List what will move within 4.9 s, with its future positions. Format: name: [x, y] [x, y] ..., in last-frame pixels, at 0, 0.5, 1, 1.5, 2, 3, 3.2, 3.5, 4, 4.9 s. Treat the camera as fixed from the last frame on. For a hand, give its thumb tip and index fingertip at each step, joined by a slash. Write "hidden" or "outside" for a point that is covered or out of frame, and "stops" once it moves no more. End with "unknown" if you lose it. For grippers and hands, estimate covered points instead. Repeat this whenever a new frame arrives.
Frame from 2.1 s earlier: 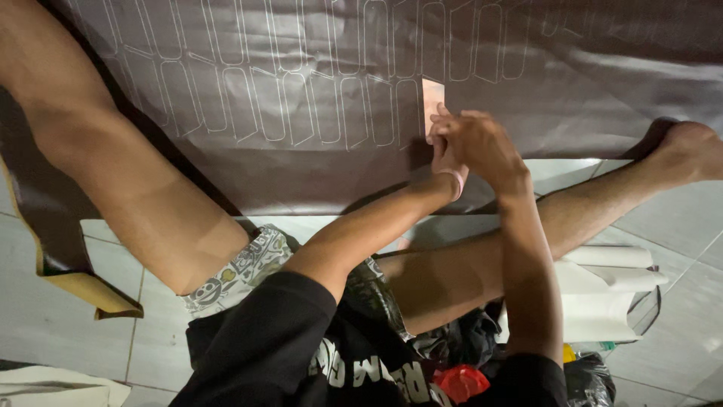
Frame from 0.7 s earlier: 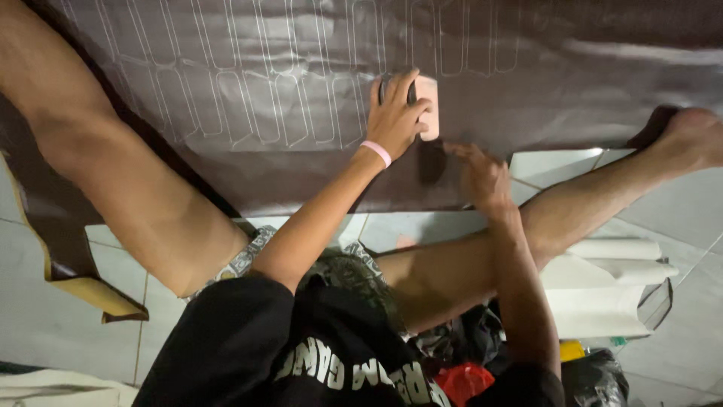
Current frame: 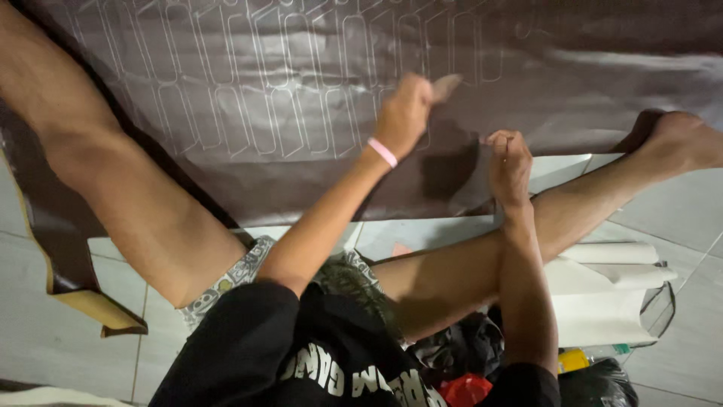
pink card template: [444, 87] [446, 135] [436, 132] [435, 132] [428, 122] [436, 123] [437, 125] [434, 125] [464, 136] [463, 131]
thin marking pen: [485, 140] hidden hidden hidden hidden [453, 160] [449, 163] hidden hidden hidden
left hand: [432, 107]/[435, 102] [422, 149]/[427, 133] [415, 153]/[426, 137] [424, 155]/[425, 137] [433, 152]/[440, 139] [427, 145]/[434, 127] [426, 143]/[432, 130] [423, 141]/[427, 125] [463, 187]/[465, 161] [442, 149]/[455, 131]
right hand: [495, 139]/[487, 134] [448, 167]/[460, 131] [442, 165]/[451, 130] [442, 165]/[450, 130] [454, 146]/[445, 139] [476, 167]/[461, 158] [476, 178]/[456, 164] [481, 160]/[468, 150] [474, 168]/[487, 137] [461, 167]/[474, 133]

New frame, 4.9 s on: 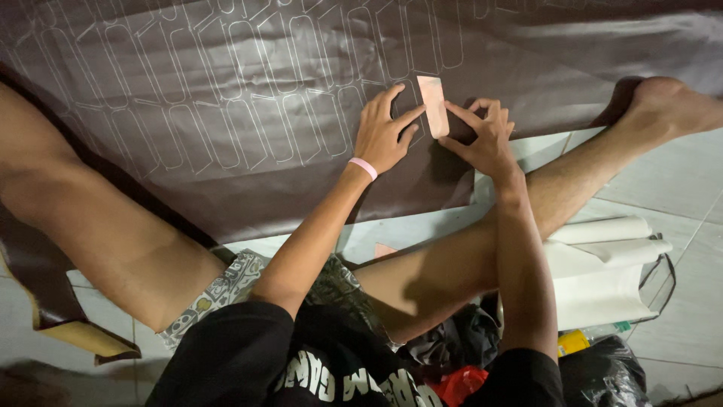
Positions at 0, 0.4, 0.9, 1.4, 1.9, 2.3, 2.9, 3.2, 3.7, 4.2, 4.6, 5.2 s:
pink card template: [434, 106] [433, 105] [435, 109] [432, 106] [447, 100] [459, 110] [458, 107] [478, 115] [473, 110] [473, 110] [473, 109] [461, 106]
thin marking pen: hidden hidden hidden hidden [468, 83] [469, 147] hidden hidden hidden hidden hidden hidden
left hand: [415, 129]/[424, 108] [432, 125]/[433, 103] [446, 139]/[448, 129] [449, 137]/[452, 116] [453, 123]/[457, 107] [450, 129]/[457, 113] [446, 101]/[445, 90] [469, 171]/[473, 140] [447, 134]/[457, 112] [447, 135]/[458, 113] [448, 133]/[460, 111] [466, 147]/[476, 130]
right hand: [440, 145]/[447, 106] [553, 86]/[559, 73] [453, 128]/[444, 125] [442, 101]/[438, 89] [494, 83]/[483, 83] [496, 151]/[481, 144] [522, 130]/[513, 128] [481, 146]/[493, 116] [479, 144]/[483, 112] [477, 143]/[483, 111] [477, 141]/[482, 110] [492, 135]/[478, 128]

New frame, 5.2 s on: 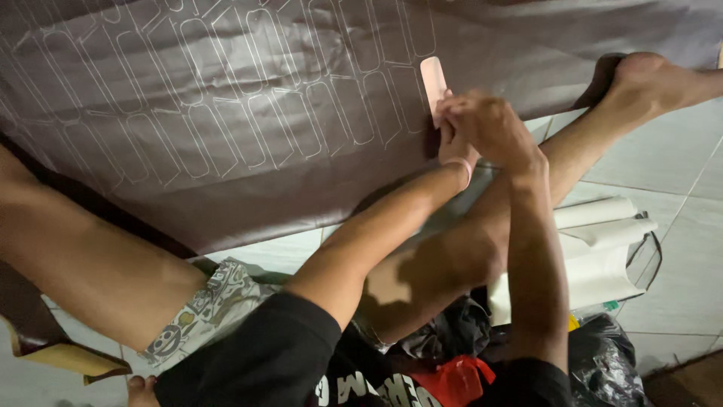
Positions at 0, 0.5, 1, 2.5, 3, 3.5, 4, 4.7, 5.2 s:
pink card template: [435, 89] [444, 89] [447, 93] hidden hidden hidden [362, 163] stops
left hand: [446, 132]/[456, 114] [464, 143]/[468, 117] [443, 116]/[450, 101] [152, 211]/[128, 191] [117, 203]/[76, 183] [89, 124]/[51, 78] [118, 115]/[86, 63] [117, 110]/[92, 62] [115, 116]/[86, 66]
right hand: [469, 117]/[454, 111] [457, 92]/[459, 86] [492, 114]/[481, 107] [333, 180]/[326, 160] [335, 173]/[336, 136] [319, 151]/[324, 118] [169, 108]/[152, 70] [262, 54]/[269, 23] [368, 24]/outside

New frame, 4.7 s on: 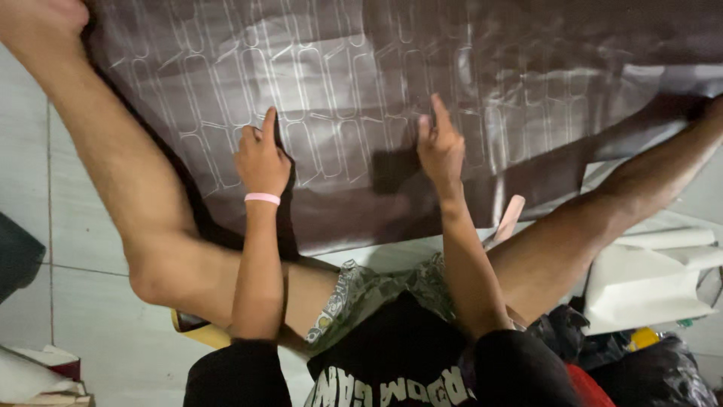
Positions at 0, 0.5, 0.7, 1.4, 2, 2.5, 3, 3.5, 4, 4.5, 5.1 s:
large brown leather sheet: [373, 96] [373, 96] [373, 96] [373, 96] [378, 93] [323, 101] [333, 104] [543, 92] stops
left hand: [273, 150]/[271, 110] [269, 155]/[264, 113] [268, 157]/[263, 115] [272, 161]/[265, 119] [338, 192]/[308, 142] [347, 202]/[309, 151] [349, 199]/[318, 154] [333, 209]/[318, 164] [317, 203]/[307, 159] [295, 129]/[292, 93] [491, 161]/[502, 139]
right hand: [426, 118]/[442, 96] [497, 97]/[508, 79] [523, 91]/[541, 71] [520, 91]/[545, 67] [533, 91]/[561, 57] [524, 68]/[550, 33] [489, 88]/[525, 60] [461, 127]/[491, 94] [452, 160]/[463, 126] [668, 236]/[672, 231] [681, 240]/[689, 235]

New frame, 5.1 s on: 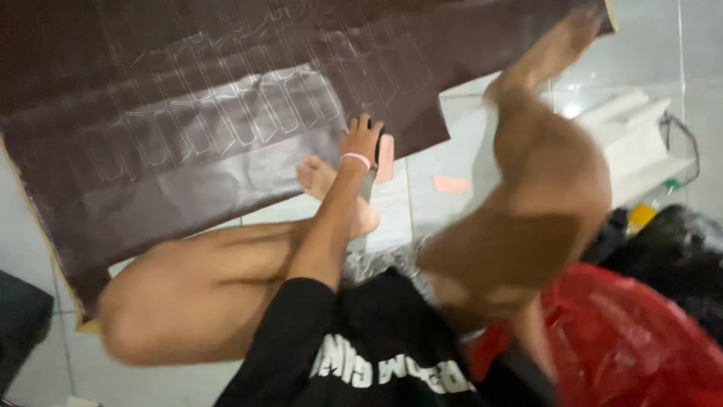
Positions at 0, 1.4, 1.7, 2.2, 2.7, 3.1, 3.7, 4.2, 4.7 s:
pink card template: [385, 157] [432, 33] [410, 93] [423, 66] [386, 65] [397, 49] [414, 55] [403, 58] [390, 59]
left hand: [385, 152]/[388, 129] [408, 57]/[402, 61] [411, 65]/[403, 70] [411, 80]/[410, 88] [439, 69]/[426, 61] [391, 78]/[380, 58] [404, 73]/[392, 76] [377, 87]/[367, 76] [380, 93]/[382, 72]
right hand: [569, 171]/[581, 163] [495, 108]/[498, 107] [487, 124]/[492, 120] [515, 126]/[520, 122] [472, 77]/[468, 72] [461, 78]/[458, 73] [432, 81]/[428, 53] [422, 95]/[418, 60] [413, 96]/[407, 63]

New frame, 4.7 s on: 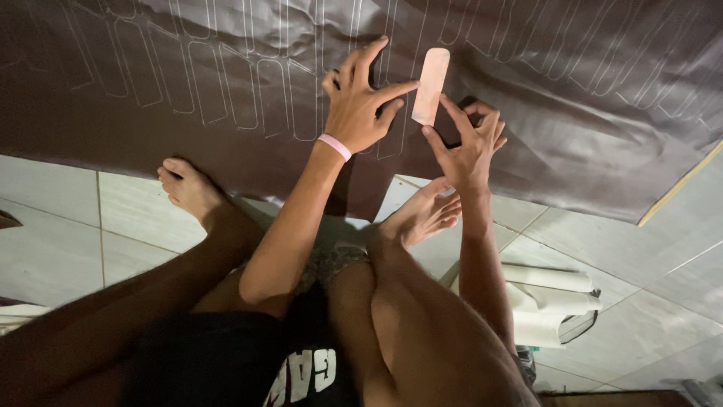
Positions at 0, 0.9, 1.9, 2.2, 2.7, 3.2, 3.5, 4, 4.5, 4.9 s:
pink card template: [430, 86] [427, 76] [419, 84] [423, 103] [342, 114] [390, 144] [398, 125] [408, 122] stops
large brown leather sheet: [356, 90] [356, 90] [356, 90] [364, 103] [363, 101] [300, 98] stops
left hand: [398, 105]/[415, 88] [418, 110]/[422, 82] [408, 113]/[428, 91] [418, 122]/[433, 110] [330, 125]/[341, 101] [388, 146]/[378, 123] [385, 145]/[374, 105] [401, 148]/[393, 107] [404, 146]/[395, 106] [407, 151]/[397, 107]
right hand: [424, 134]/[444, 102] [445, 118]/[467, 91] [453, 98]/[445, 84] [485, 116]/[491, 106] [585, 64]/[601, 50] [472, 119]/[484, 104] [438, 152]/[449, 134] [415, 161]/[419, 141] [414, 158]/[422, 135] [416, 158]/[423, 136]

